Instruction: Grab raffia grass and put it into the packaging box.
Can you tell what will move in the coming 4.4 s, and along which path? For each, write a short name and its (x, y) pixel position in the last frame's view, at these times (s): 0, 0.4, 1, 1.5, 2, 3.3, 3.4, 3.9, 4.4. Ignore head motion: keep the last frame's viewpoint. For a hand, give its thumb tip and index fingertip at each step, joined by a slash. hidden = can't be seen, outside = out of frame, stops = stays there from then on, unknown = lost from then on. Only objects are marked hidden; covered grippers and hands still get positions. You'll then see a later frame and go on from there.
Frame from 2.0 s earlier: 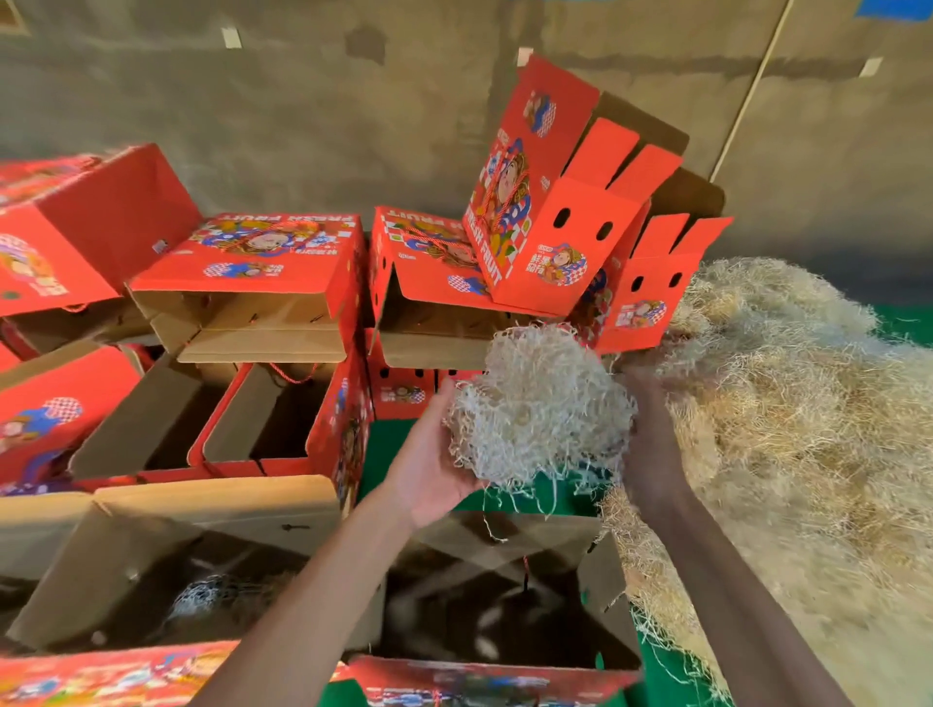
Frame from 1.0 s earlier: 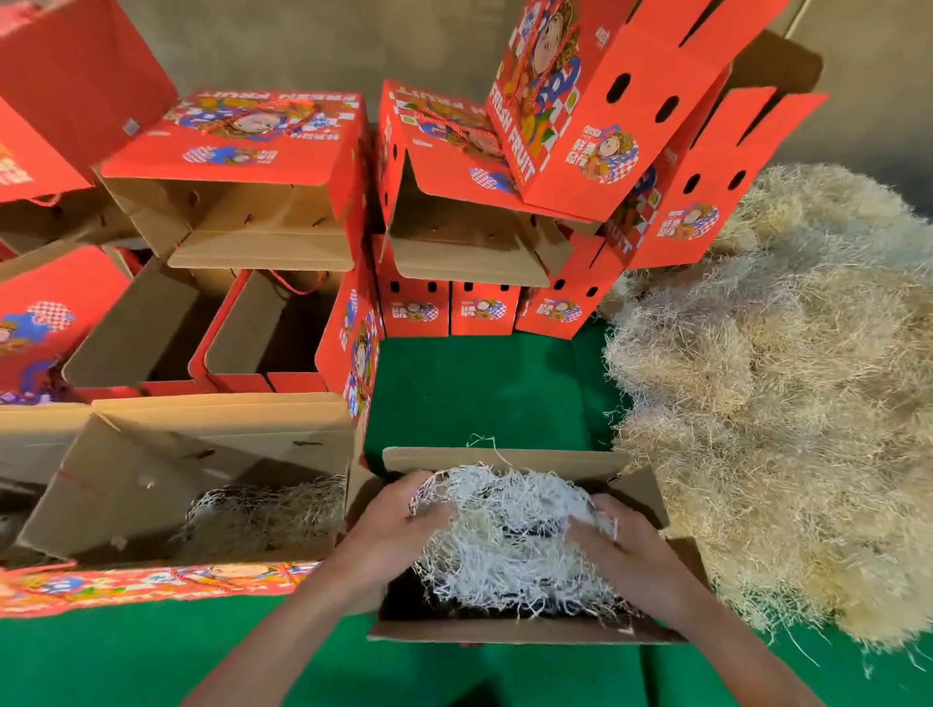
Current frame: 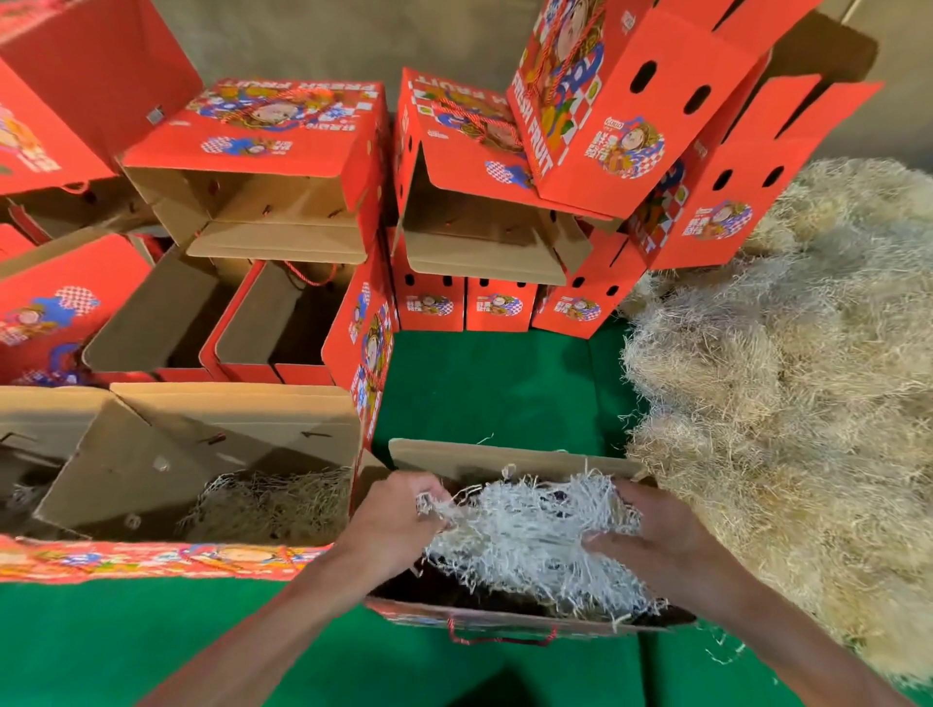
bunch of raffia grass: (536, 542) (535, 543) (506, 538) (506, 549) (531, 540) (504, 542) (510, 545) (534, 535) (516, 541)
left hand: (437, 513)/(447, 501) (509, 519)/(504, 474) (459, 505)/(423, 449) (497, 533)/(495, 498) (525, 516)/(504, 518) (494, 544)/(470, 478) (486, 536)/(473, 478) (452, 510)/(451, 479) (508, 515)/(454, 476)
right hand: (582, 542)/(608, 476) (553, 532)/(552, 489) (606, 532)/(590, 503) (523, 546)/(522, 531) (549, 505)/(548, 495) (524, 558)/(534, 527) (542, 535)/(554, 510) (617, 516)/(624, 480) (546, 532)/(554, 493)

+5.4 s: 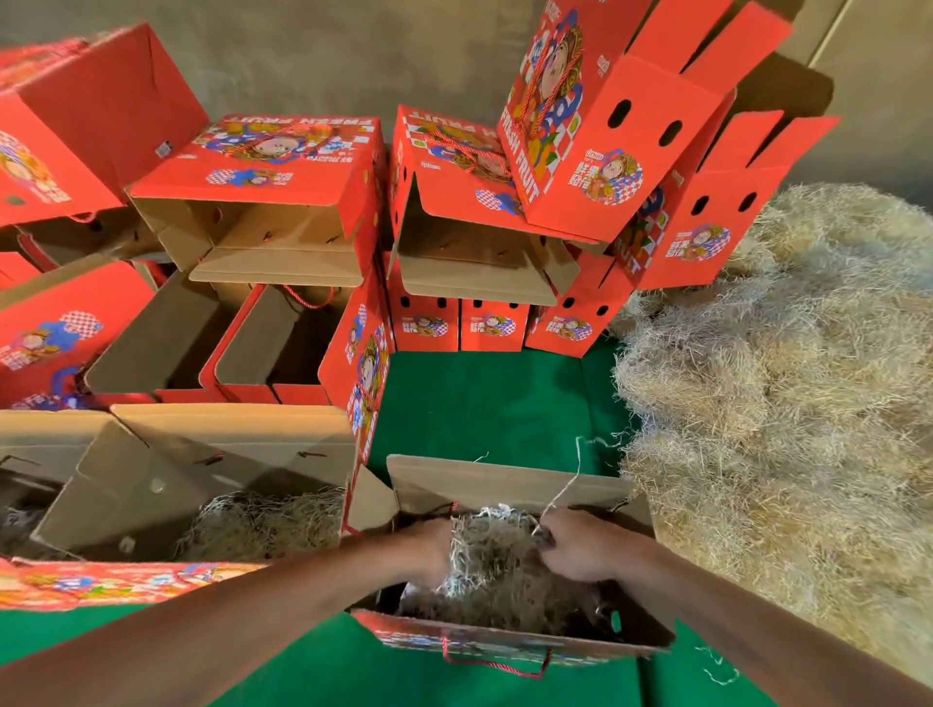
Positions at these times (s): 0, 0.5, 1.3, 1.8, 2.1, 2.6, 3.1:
bunch of raffia grass: (496, 571) (486, 597) (487, 598) (491, 598) (488, 609) (498, 597) (495, 604)
left hand: (432, 562)/(444, 542) (457, 596)/(452, 589) (443, 561)/(458, 560) (451, 564)/(461, 554) (464, 572)/(467, 573) (417, 590)/(423, 584) (426, 581)/(421, 574)
right hand: (541, 554)/(543, 555) (512, 579)/(498, 568) (528, 580)/(515, 571) (547, 625)/(554, 621) (527, 580)/(509, 570) (556, 557)/(554, 556) (565, 632)/(569, 627)

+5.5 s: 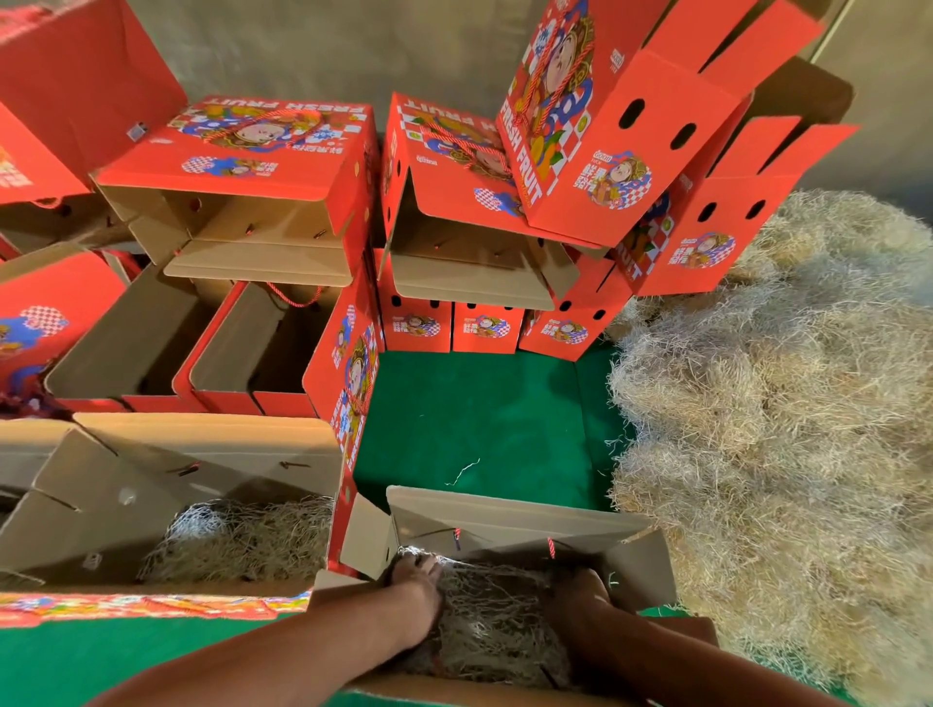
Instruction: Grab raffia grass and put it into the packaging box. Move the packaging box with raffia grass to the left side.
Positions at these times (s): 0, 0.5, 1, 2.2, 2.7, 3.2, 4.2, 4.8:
bunch of raffia grass: hidden (469, 627) (477, 621) (486, 625) (358, 541) stops
red fruit packaging box: (510, 605) (510, 605) (510, 605) (510, 605) (510, 605) (510, 605) (392, 566) (325, 540)
red fruit packaging box: (172, 518) (172, 518) (172, 518) (172, 518) (172, 518) (172, 518) (172, 518) (24, 521)
red fruit packaging box: (17, 459) (17, 459) (17, 459) (17, 459) (17, 459) (17, 459) (17, 459) outside

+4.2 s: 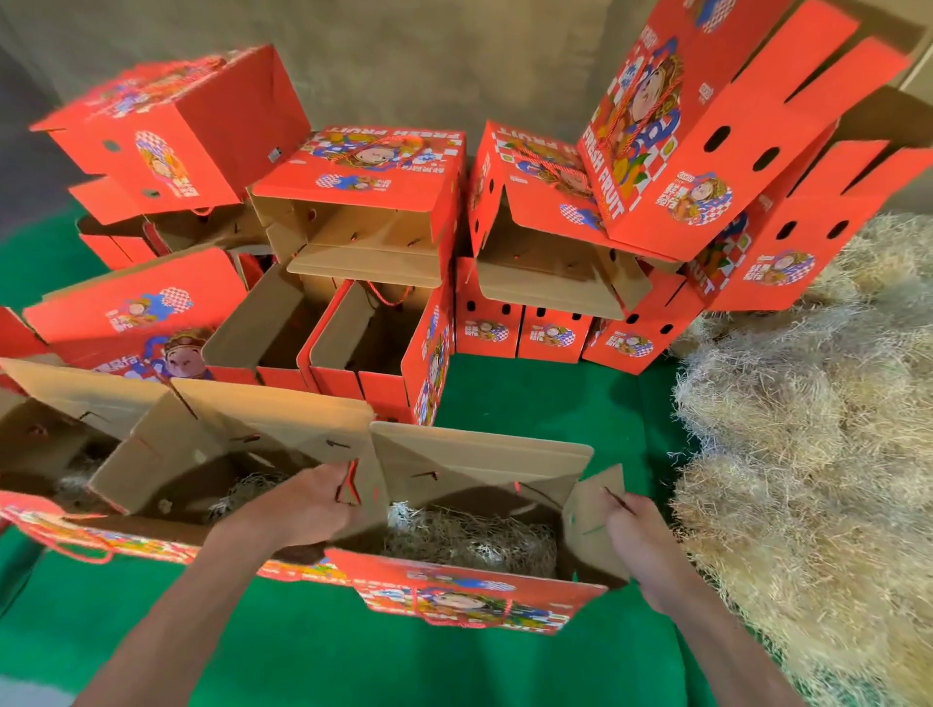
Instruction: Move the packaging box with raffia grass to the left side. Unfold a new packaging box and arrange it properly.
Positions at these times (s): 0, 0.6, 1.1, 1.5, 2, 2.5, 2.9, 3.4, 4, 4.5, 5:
red fruit packaging box: (474, 532) (415, 504) (410, 491) (425, 460) stops
red fruit packaging box: (700, 134) (700, 134) (700, 134) (700, 134) (700, 134) (700, 134) (700, 134) (700, 134) (698, 136) (697, 121) (758, 85)
bunch of raffia grass: hidden hidden hidden hidden (764, 416) (769, 403) (786, 388) (760, 349) (603, 257) (598, 230) (587, 257)
red fruit packaging box: (233, 481) (183, 461) (197, 455) (265, 418) stops
red fruit packaging box: (61, 459) (60, 438) (97, 388) hidden hidden hidden hidden hidden hidden hidden hidden
left hand: (367, 516)/(378, 486) (305, 482)/(318, 469) (312, 465)/(318, 447) (506, 390)/(490, 380) (738, 416)/(727, 407) (740, 408)/(728, 398) (746, 390)/(726, 351) (746, 288)/(740, 324) (634, 186)/(549, 216) (623, 166)/(554, 191) (583, 208)/(590, 227)
right hand: (599, 496)/(589, 522) (533, 459)/(525, 486) (530, 447)/(518, 470) (583, 430)/(567, 440) (778, 432)/(800, 419) (780, 438)/(796, 405) (834, 356)/(834, 372) (812, 300)/(804, 303) (801, 63)/outside (793, 31)/(816, 46) outside

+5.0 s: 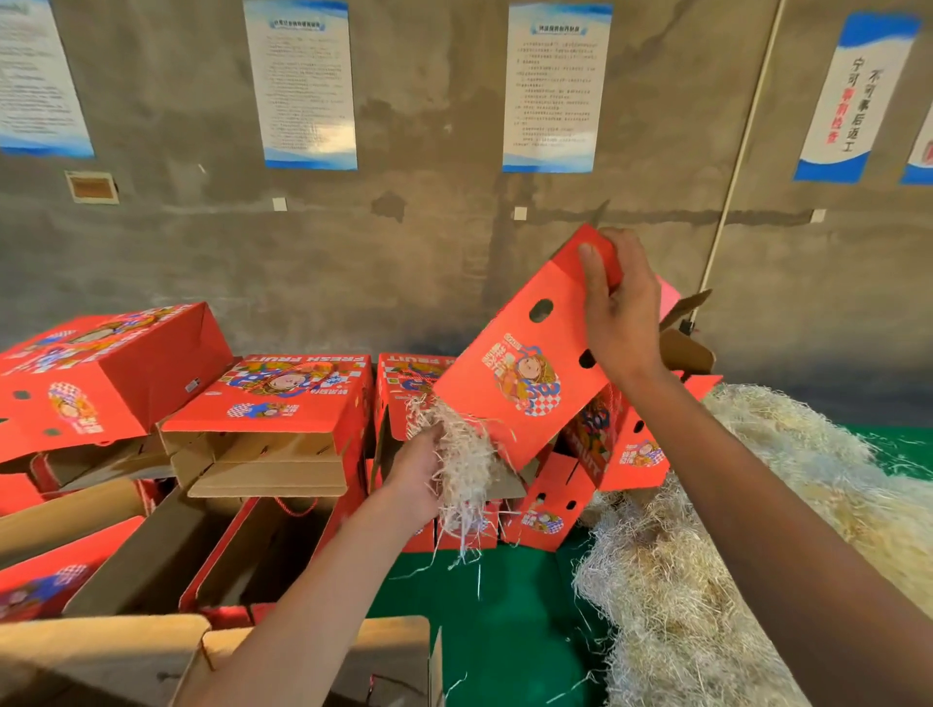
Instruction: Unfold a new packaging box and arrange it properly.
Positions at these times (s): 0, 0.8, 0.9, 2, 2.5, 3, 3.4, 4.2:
red fruit packaging box: (328, 668) (328, 668) (328, 668) (328, 668) (328, 668) outside outside outside
red fruit packaging box: (542, 350) (613, 467) hidden hidden outside outside outside outside
bunch of raffia grass: (459, 466) (469, 556) hidden hidden (432, 676) outside (394, 698) (410, 612)
left hand: (449, 429)/(459, 441) (451, 490)/(468, 501) unknown
right hand: (592, 248)/(586, 250) (904, 396)/(840, 438) unknown

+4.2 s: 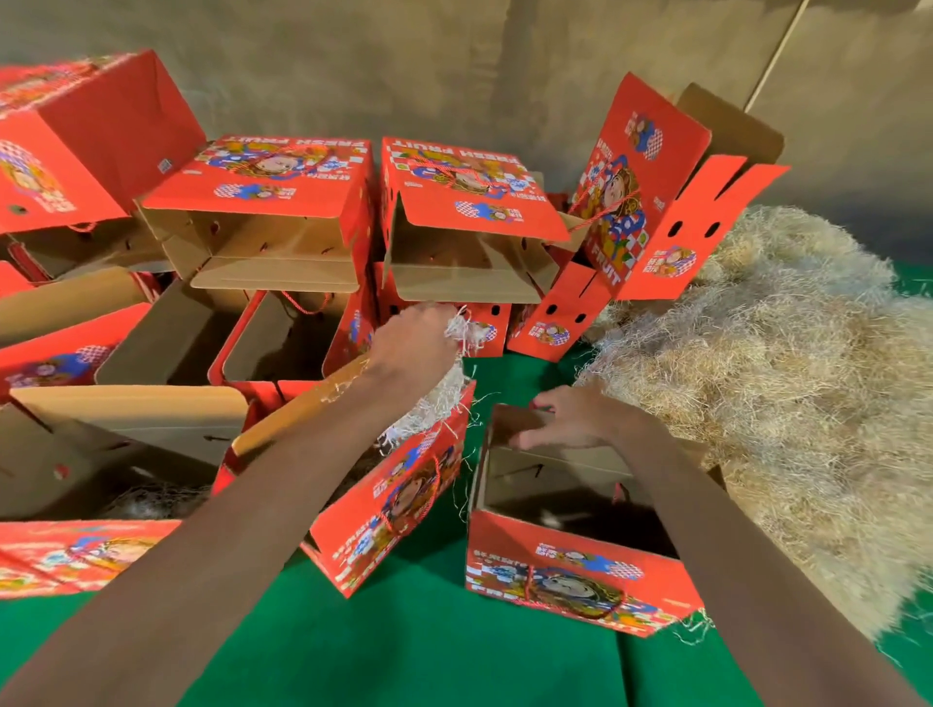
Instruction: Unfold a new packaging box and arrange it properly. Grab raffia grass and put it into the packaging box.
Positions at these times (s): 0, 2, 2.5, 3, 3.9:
red fruit packaging box: (357, 469) (348, 444) stops
red fruit packaging box: (590, 525) (518, 563) (513, 575) stops
bunch of raffia grass: (437, 386) (518, 419) (515, 339) (519, 457) (505, 528)
left hand: (441, 338)/(446, 326) (528, 420)/(522, 396) (493, 270)/(466, 286) (516, 439)/(514, 436) (498, 542)/(497, 516)
right hand: (515, 443)/(532, 421) (549, 470)/(548, 479) (580, 315)/(543, 326) (534, 437)/(556, 421) (515, 546)/(509, 509)

